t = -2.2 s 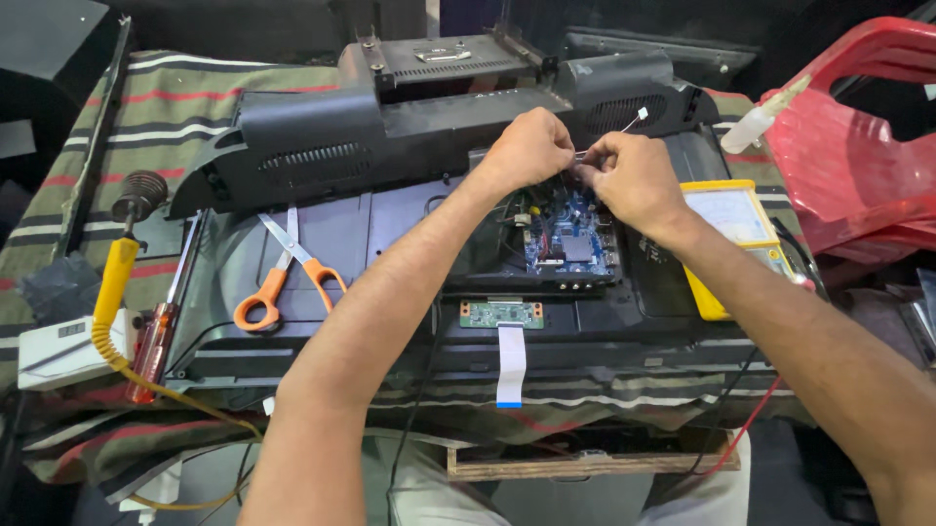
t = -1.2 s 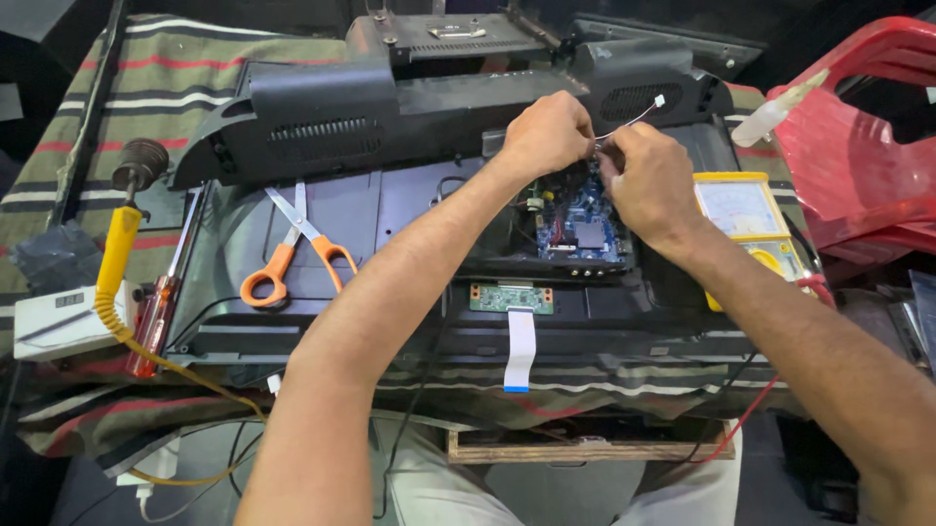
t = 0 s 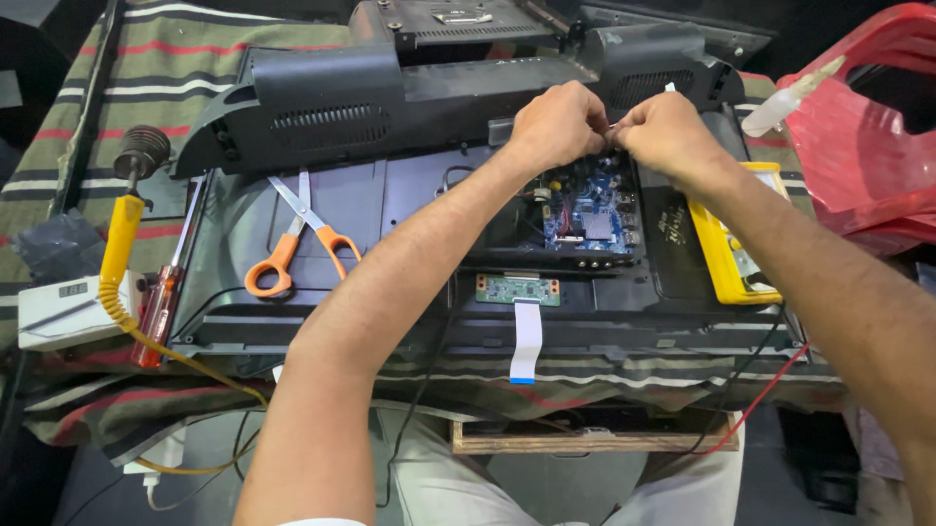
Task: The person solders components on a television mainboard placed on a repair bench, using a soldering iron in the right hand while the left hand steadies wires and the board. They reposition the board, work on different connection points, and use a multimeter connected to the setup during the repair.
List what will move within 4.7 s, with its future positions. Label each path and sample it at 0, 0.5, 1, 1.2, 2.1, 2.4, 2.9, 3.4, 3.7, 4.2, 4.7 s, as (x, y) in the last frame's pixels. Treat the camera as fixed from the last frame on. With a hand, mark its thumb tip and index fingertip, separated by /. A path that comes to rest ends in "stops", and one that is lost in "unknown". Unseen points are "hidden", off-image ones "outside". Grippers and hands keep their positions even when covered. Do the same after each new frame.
thin white wire with connector: (638, 114) (636, 114) (640, 112) (643, 111) (641, 109) (642, 109) (619, 122) (642, 106) (638, 109) (641, 109) (617, 125)
right hand: (616, 135)/(617, 136) (620, 133)/(613, 143) (633, 128)/(633, 126) (627, 136)/(626, 124) (628, 146)/(622, 142) (627, 145)/(629, 145) (622, 127)/(619, 135) (638, 143)/(630, 131) (636, 142)/(627, 133) (633, 152)/(632, 140) (622, 138)/(618, 140)

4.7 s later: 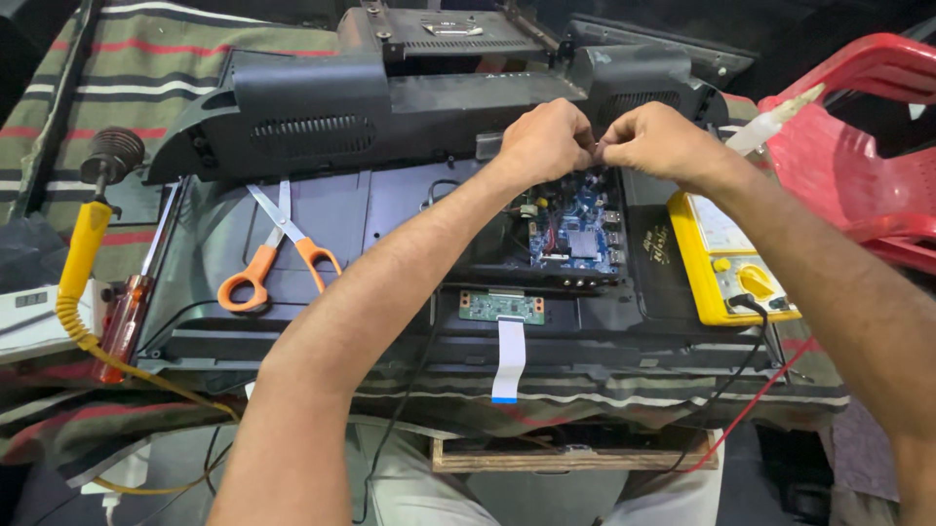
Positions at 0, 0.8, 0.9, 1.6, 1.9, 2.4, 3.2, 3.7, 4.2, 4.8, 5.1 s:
thin white wire with connector: (601, 143) (625, 129) stops
right hand: (605, 156)/(601, 157) (623, 168)/(610, 158) (623, 166)/(609, 157) (605, 159)/(602, 150) (604, 155)/(600, 159) (611, 167)/(611, 148) (606, 167)/(607, 161) (598, 158)/(604, 156) (618, 163)/(608, 148) stops

